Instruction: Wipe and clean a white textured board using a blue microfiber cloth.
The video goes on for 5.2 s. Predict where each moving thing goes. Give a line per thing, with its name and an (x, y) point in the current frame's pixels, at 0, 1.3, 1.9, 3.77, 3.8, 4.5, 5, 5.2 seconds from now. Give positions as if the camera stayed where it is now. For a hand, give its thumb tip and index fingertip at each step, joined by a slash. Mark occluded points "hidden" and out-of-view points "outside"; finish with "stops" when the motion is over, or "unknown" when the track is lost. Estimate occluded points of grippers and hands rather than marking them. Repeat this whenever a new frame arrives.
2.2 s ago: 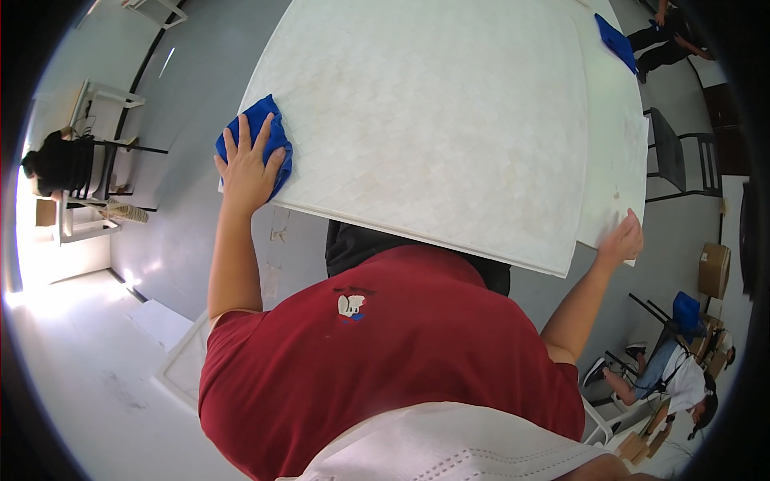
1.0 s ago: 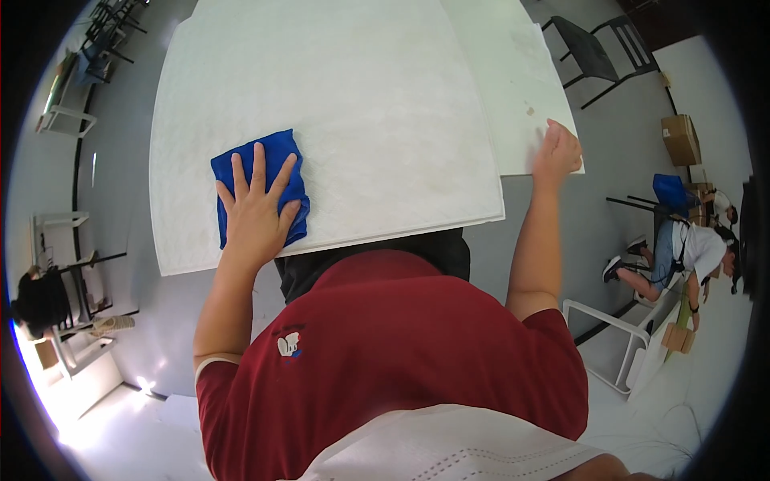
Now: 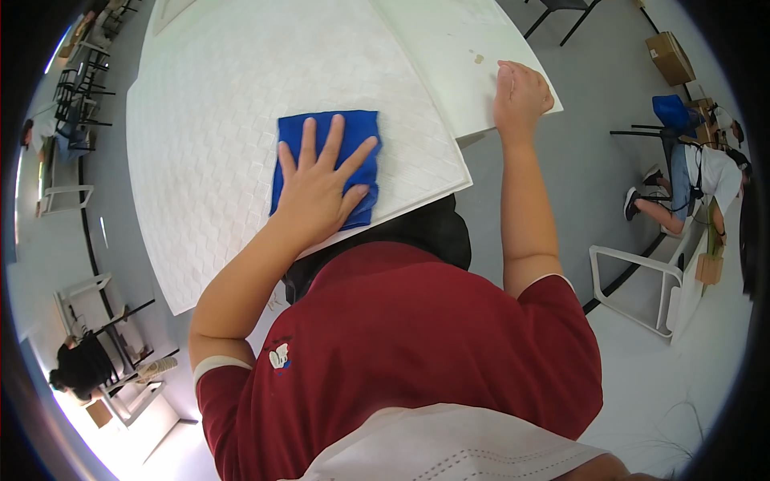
blue microfiber cloth: (326, 166) (363, 70) (339, 79) (168, 123) (168, 123) (195, 229) (178, 263) (171, 247)
left hand: (356, 187)/(370, 141) (403, 74)/(396, 40) (376, 85)/(371, 51) (183, 105)/(170, 96) (183, 104)/(169, 95) (217, 231)/(201, 194) (193, 252)/(172, 230) (185, 234)/(166, 214)
right hand: (500, 69)/(499, 65) (507, 75)/(507, 75) (506, 69)/(509, 88) (513, 74)/(516, 93) (513, 74)/(516, 92) (508, 71)/(512, 88) stops

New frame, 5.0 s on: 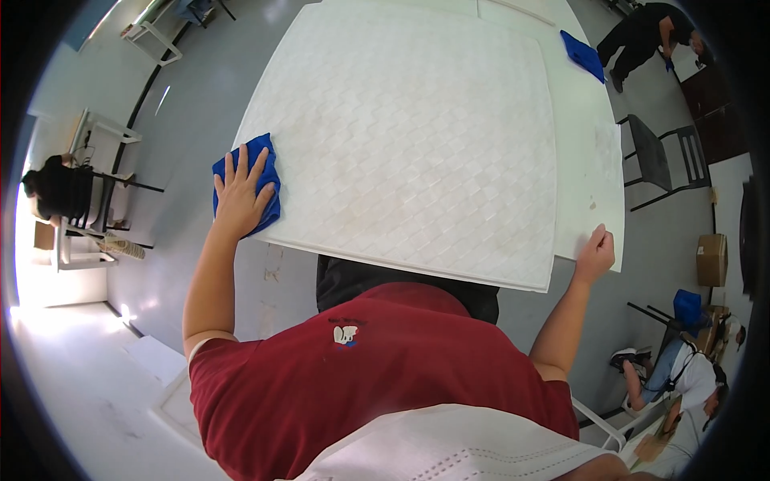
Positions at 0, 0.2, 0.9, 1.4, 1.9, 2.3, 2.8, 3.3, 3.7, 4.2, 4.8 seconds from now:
blue microfiber cloth: (248, 183) (251, 164) (309, 72) (311, 96) (286, 182) (244, 193) (283, 123) (410, 137) (459, 138) (512, 141) (519, 132)
left hand: (270, 185)/(265, 151) (274, 164)/(268, 133) (336, 67)/(327, 47) (337, 99)/(333, 72) (307, 207)/(320, 162) (265, 196)/(259, 159) (309, 123)/(309, 93) (437, 159)/(451, 125) unknown

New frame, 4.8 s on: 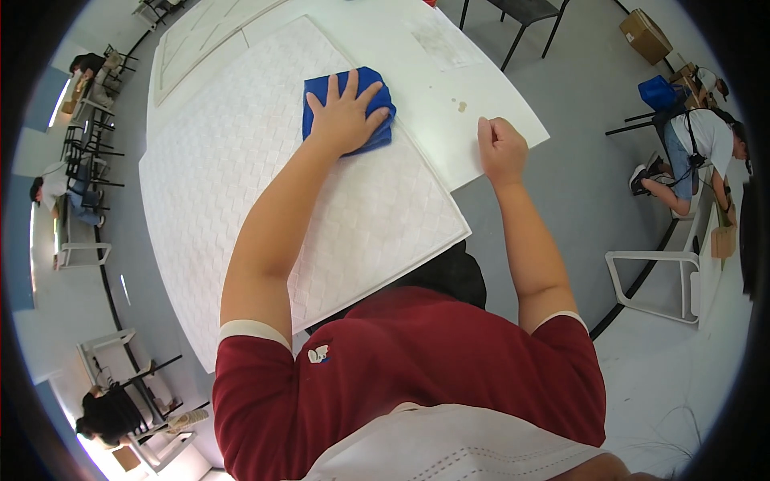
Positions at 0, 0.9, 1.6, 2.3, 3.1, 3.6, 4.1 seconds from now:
blue microfiber cloth: (348, 111) (380, 149) (366, 130) (421, 216) (361, 252) (433, 213) (268, 308)
left hand: (383, 111)/(375, 83) (410, 162)/(414, 125) (394, 137)/(399, 104) (444, 251)/(467, 212) (379, 285)/(407, 250) (456, 239)/(485, 217) (289, 330)/(299, 305)
right hand: (482, 120)/(488, 135) (480, 121)/(486, 137) (477, 119)/(484, 134) (476, 114)/(484, 127) (476, 114)/(486, 129) (487, 111)/(494, 125) (491, 105)/(499, 115)

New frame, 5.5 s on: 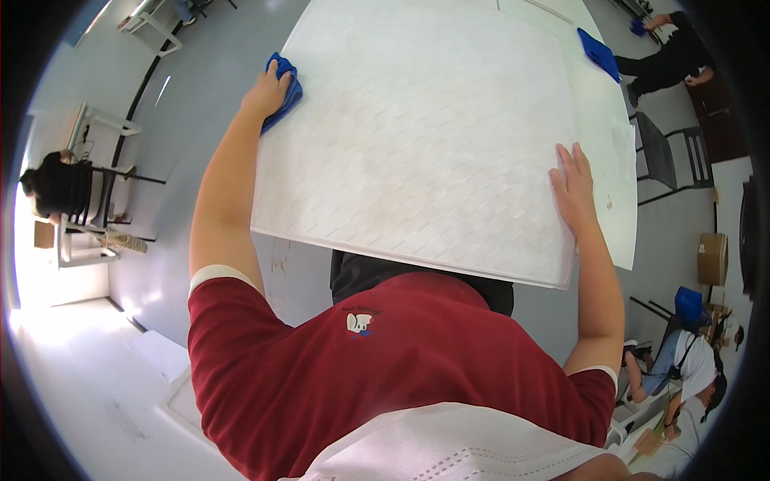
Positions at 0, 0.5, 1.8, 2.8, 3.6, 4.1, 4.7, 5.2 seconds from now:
blue microfiber cloth: (282, 91) (278, 70) (483, 183) (503, 198) (532, 206) (529, 198) (490, 155) (436, 176)
left hand: (288, 71)/(271, 61) (286, 55)/(275, 43) (501, 218)/(528, 185) (284, 175)/(270, 143) (291, 176)/(279, 149) (291, 176)/(281, 149) (291, 178)/(279, 150) (423, 204)/(445, 154)
right hand: (555, 170)/(561, 145) (549, 171)/(558, 146) (542, 162)/(553, 139) (480, 207)/(494, 169) (516, 211)/(528, 181) (516, 201)/(524, 173) (471, 152)/(476, 128) (505, 185)/(513, 149)

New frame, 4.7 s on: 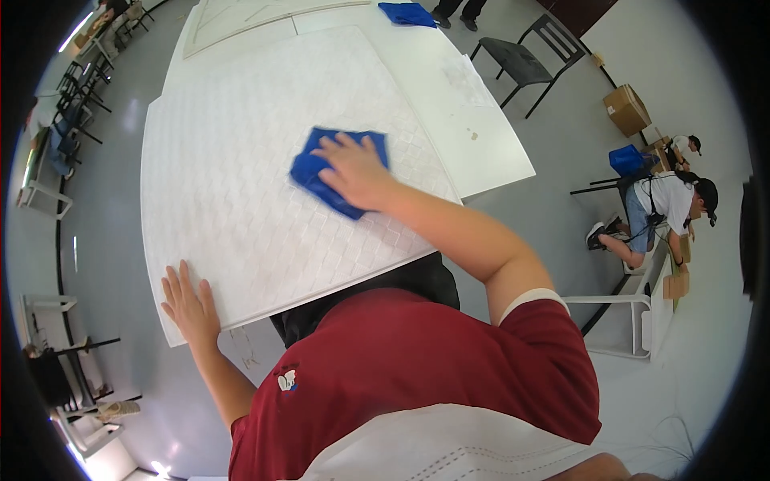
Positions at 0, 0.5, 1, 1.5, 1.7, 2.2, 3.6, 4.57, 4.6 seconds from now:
blue microfiber cloth: (340, 168) (297, 216) (259, 199) (208, 216) (191, 223) (224, 230) (235, 224) (280, 182) (292, 181)
left hand: (202, 281)/(181, 263) (302, 244)/(294, 193) (297, 209)/(285, 168) unknown
right hand: (322, 176)/(318, 153) (358, 186)/(349, 152) (417, 192)/(423, 161) unknown

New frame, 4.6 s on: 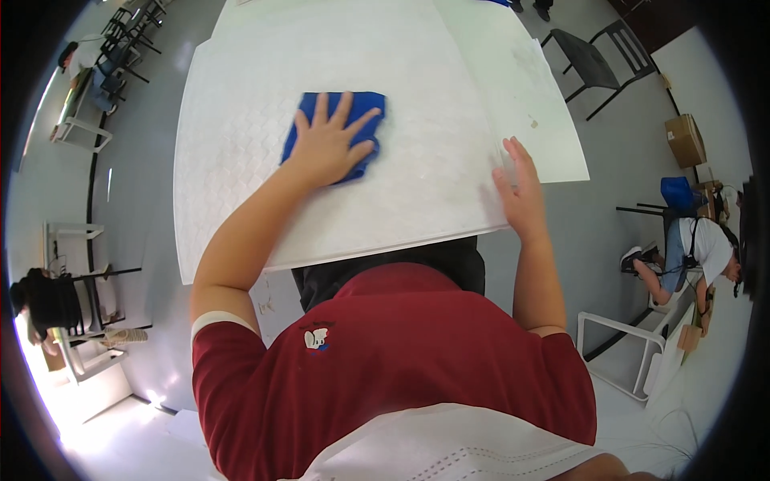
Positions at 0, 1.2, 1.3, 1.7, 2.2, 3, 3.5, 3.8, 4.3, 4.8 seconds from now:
blue microfiber cloth: (336, 135) (362, 156) (311, 168) (187, 234) (139, 227) (240, 220) (183, 263) (202, 243) (198, 208) (203, 147)
left hand: (368, 145)/(373, 110) (387, 181)/(403, 144) (338, 185)/(346, 144) (178, 224)/(169, 218) (110, 238)/(127, 227) (266, 235)/(263, 194) (185, 262)/(173, 243) (219, 238)/(206, 213) (208, 198)/(199, 177) (221, 134)/(211, 116)
right hand: (496, 170)/(508, 141) (475, 190)/(495, 154) (477, 188)/(496, 152) unknown

